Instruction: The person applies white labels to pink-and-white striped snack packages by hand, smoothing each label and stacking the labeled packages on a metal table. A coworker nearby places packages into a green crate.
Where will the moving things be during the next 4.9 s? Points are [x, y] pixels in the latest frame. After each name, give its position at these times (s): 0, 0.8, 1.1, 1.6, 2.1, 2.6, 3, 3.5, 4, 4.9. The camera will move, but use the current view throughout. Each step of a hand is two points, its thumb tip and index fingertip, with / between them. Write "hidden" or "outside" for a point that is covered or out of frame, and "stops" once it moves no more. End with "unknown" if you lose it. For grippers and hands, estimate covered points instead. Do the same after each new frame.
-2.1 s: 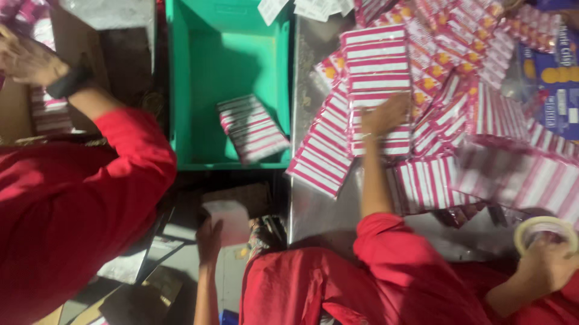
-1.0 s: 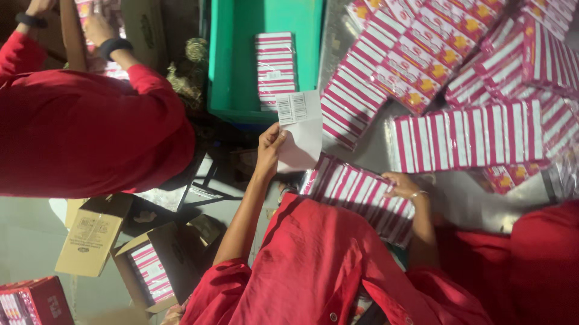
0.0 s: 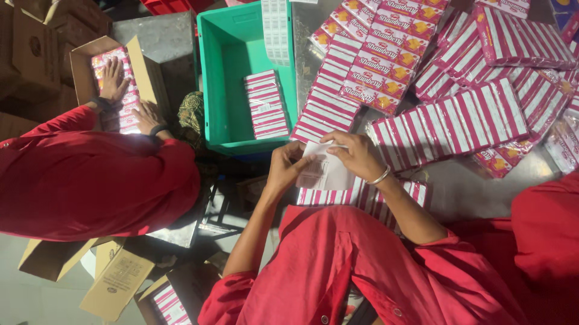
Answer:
white barcode label sheet: [324, 166] [329, 163] [343, 158] [299, 163] [304, 166] [296, 162] [301, 151] [317, 155] [328, 147] [348, 180]
left hand: [312, 157]/[312, 153] [315, 168]/[308, 166] [335, 165]/[334, 159] [318, 154]/[320, 155] [331, 151]/[331, 156] [325, 163]/[324, 165] [323, 165]/[322, 165] [327, 164]/[312, 178] [333, 168]/[298, 136] [354, 178]/[354, 177]
right hand: [331, 150]/[329, 142] [352, 159]/[360, 138] [352, 153]/[352, 122] [321, 166]/[321, 155] [334, 153]/[333, 150] [328, 156]/[328, 152] [326, 163]/[328, 158] [340, 162]/[342, 161] [375, 162]/[378, 159] [375, 198]/[376, 190]

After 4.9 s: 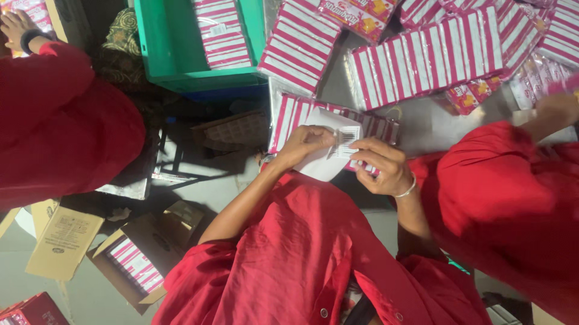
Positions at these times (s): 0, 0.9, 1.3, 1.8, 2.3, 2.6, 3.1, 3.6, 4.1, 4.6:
white barcode label sheet: [326, 144] [319, 132] [284, 126] [190, 125] [197, 129] [200, 131] [202, 132] [200, 135] [197, 134] [199, 150]
small white barcode label: hidden [340, 130] [377, 110] [333, 129] [335, 134] [339, 134] [332, 130] [332, 130] [327, 127] [296, 99]
left hand: [332, 142]/[331, 141] [323, 141]/[324, 139] [275, 121]/[274, 118] [180, 130]/[180, 125] [184, 128]/[183, 124] [187, 129]/[187, 124] [191, 131]/[190, 127] [189, 133]/[189, 128] [188, 132]/[187, 129] [189, 147]/[189, 145]
right hand: [355, 165]/[357, 157] [339, 141]/[358, 108] [372, 121]/[411, 95] [333, 132]/[350, 119] [333, 137]/[349, 125] [343, 129]/[355, 120] [333, 132]/[345, 122] [334, 130]/[342, 127] [324, 132]/[331, 110] [326, 142]/[335, 115]

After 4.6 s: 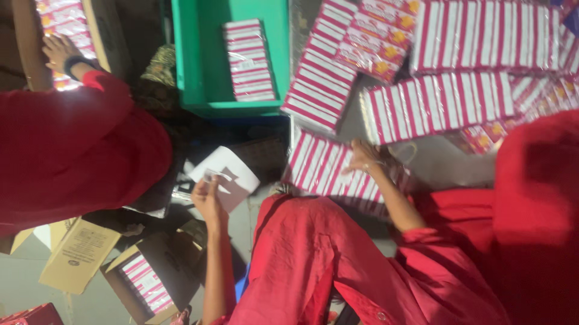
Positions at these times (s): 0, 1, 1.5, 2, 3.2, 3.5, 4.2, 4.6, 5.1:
white barcode label sheet: [224, 179] [226, 170] [284, 165] [260, 184] [296, 176] [309, 189] [267, 176] [274, 175] [279, 157]
pink-and-white striped snack package: [344, 172] [224, 81] stops
pink-and-white striped snack package: [324, 68] [351, 99] [344, 151] [334, 131] stops
pink-and-white striped strawberry snack package: [380, 32] [380, 32] [380, 32] [363, 51] [383, 57] stops
small white barcode label: [318, 137] [233, 58] [233, 58] [233, 58] hidden hidden hidden hidden hidden
small white barcode label: hidden hidden hidden hidden [298, 169] [312, 155] [348, 117] [343, 129] [341, 137]
left hand: [216, 176]/[216, 174] [223, 166]/[220, 164] [280, 163]/[283, 162] [259, 180]/[262, 176] [297, 174]/[297, 167] [306, 190]/[293, 148] [296, 188]/[285, 186] [306, 172]/[314, 156] [322, 164]/[334, 143]
right hand: [345, 175]/[355, 148] [315, 138]/[318, 116] [311, 150]/[311, 143] [347, 94]/[334, 86] [293, 165]/[295, 160] [315, 146]/[318, 146] [349, 111]/[351, 108] [349, 125]/[352, 124] [347, 132]/[352, 129]

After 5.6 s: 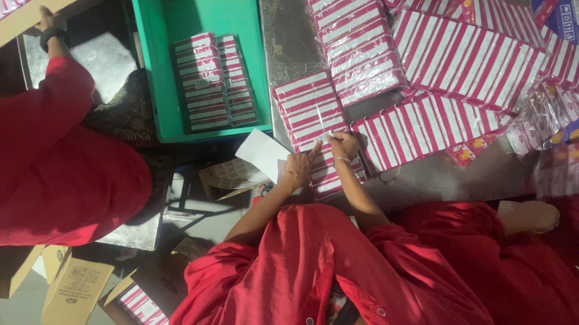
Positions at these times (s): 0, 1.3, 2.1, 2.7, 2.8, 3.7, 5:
white barcode label sheet: [264, 156] [229, 192] [277, 244] hidden hidden hidden hidden
pink-and-white striped snack package: hidden [384, 97] [384, 97] [384, 97] [384, 97] [384, 97] [307, 143]
left hand: [307, 180]/[315, 141] [227, 188]/[217, 171] [284, 259]/[278, 247] [228, 180]/[228, 178] [232, 177]/[230, 174] [217, 185]/[213, 182] [219, 182]/[222, 179]
right hand: [327, 136]/[332, 133] [236, 198]/[228, 184] [280, 242]/[269, 233] [332, 206]/[329, 202] [333, 210]/[331, 206] [287, 253]/[282, 246] [310, 144]/[325, 133]

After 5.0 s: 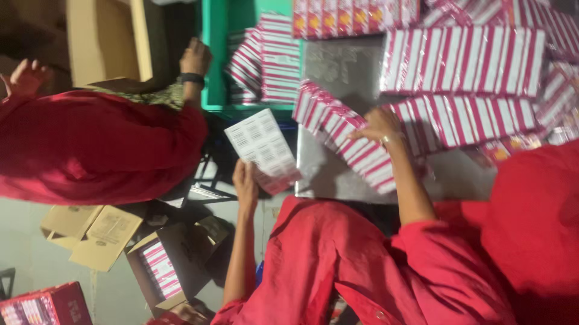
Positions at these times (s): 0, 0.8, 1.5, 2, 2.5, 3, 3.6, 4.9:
pink-and-white striped snack package: [348, 137] [290, 191] stops
white barcode label sheet: [262, 151] [303, 165] [294, 193] [295, 193] [293, 197] [297, 191] [289, 199] [295, 172]
left hand: [250, 163]/[254, 161] [287, 171]/[289, 169] [297, 186]/[297, 182] [293, 188]/[296, 180] [297, 191]/[298, 185] [293, 196]/[297, 185] [285, 196]/[274, 169] [279, 183]/[271, 156]
right hand: [353, 139]/[372, 129] [310, 157]/[322, 135] [291, 182]/[291, 182] [285, 194]/[290, 183] [296, 180]/[294, 183] [291, 188]/[294, 184] [284, 194]/[287, 182] [303, 166]/[302, 143]

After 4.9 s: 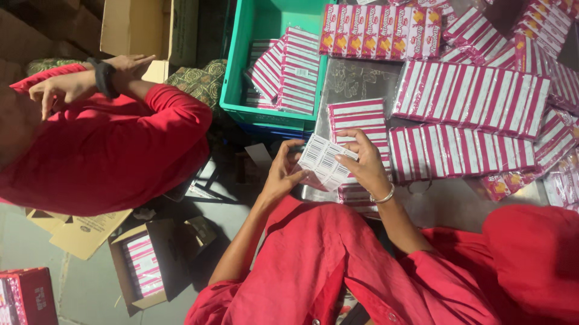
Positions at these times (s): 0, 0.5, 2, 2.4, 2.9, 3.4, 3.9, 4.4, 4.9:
white barcode label sheet: [326, 162] [334, 160] [333, 155] [332, 166] [351, 164] [334, 177] [331, 185] [330, 161] [332, 177]
left hand: [307, 172]/[303, 145] [317, 163]/[313, 132] [320, 154]/[319, 153] [314, 146]/[310, 145] [291, 125]/[287, 124] [333, 183]/[339, 164] [320, 186]/[324, 169] [325, 167]/[321, 157] [326, 172]/[322, 155]
right hand: [335, 158]/[337, 136] [344, 156]/[348, 142] [342, 166]/[368, 136] [341, 172]/[360, 142] [362, 173]/[381, 147] [340, 166]/[359, 139] [340, 168]/[336, 162] [350, 162]/[347, 155] [340, 169]/[340, 166]

